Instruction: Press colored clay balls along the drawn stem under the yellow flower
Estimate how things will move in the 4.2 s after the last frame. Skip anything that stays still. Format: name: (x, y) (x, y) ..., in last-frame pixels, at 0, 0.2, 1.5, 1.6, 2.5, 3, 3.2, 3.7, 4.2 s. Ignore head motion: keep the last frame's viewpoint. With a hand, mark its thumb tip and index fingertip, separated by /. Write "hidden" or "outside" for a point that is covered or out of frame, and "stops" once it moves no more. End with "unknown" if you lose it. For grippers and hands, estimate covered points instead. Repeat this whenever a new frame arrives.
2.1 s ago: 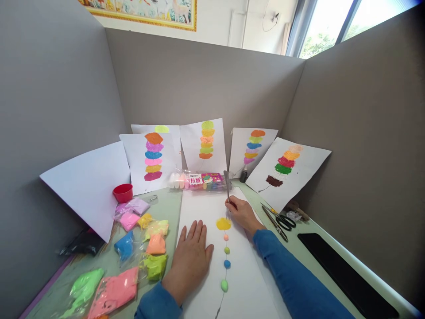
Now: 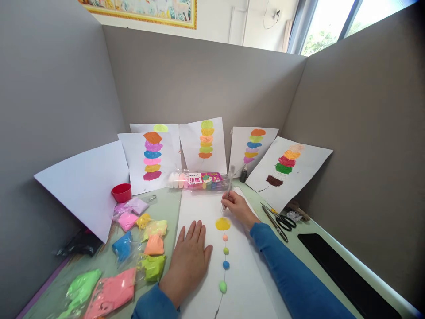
metal fork: (229, 188) (234, 195) (231, 195) (231, 195) stops
right hand: (222, 200)/(222, 200) (221, 204)/(222, 202) (221, 207)/(221, 206) (221, 207)/(221, 206) (226, 205)/(226, 205) stops

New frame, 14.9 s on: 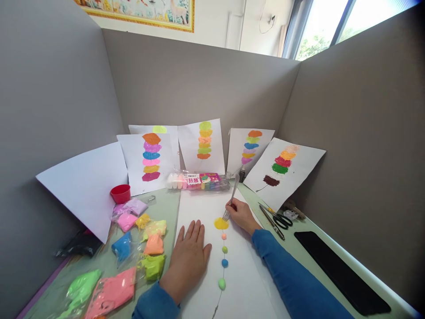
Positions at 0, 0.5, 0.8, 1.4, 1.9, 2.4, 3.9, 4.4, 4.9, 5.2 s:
metal fork: (232, 198) (233, 198) (232, 198) (232, 198) (229, 201) (221, 200) (224, 195) (231, 194) (228, 194) (226, 196)
right hand: (228, 207)/(226, 208) (228, 207)/(227, 209) (228, 208)/(227, 209) (227, 210)/(226, 210) (227, 210)/(225, 211) (220, 211)/(218, 213) (220, 204)/(219, 205) (226, 200)/(228, 206) (224, 203)/(221, 202) (223, 205)/(219, 203)

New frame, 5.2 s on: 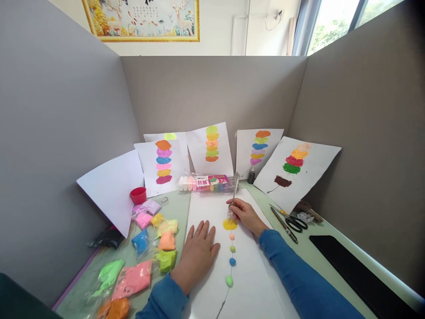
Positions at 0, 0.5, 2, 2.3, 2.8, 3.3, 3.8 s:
metal fork: (234, 197) (227, 192) (222, 200) (225, 195) stops
right hand: (230, 206)/(227, 204) (225, 204)/(225, 205) (224, 210)/(221, 212) stops

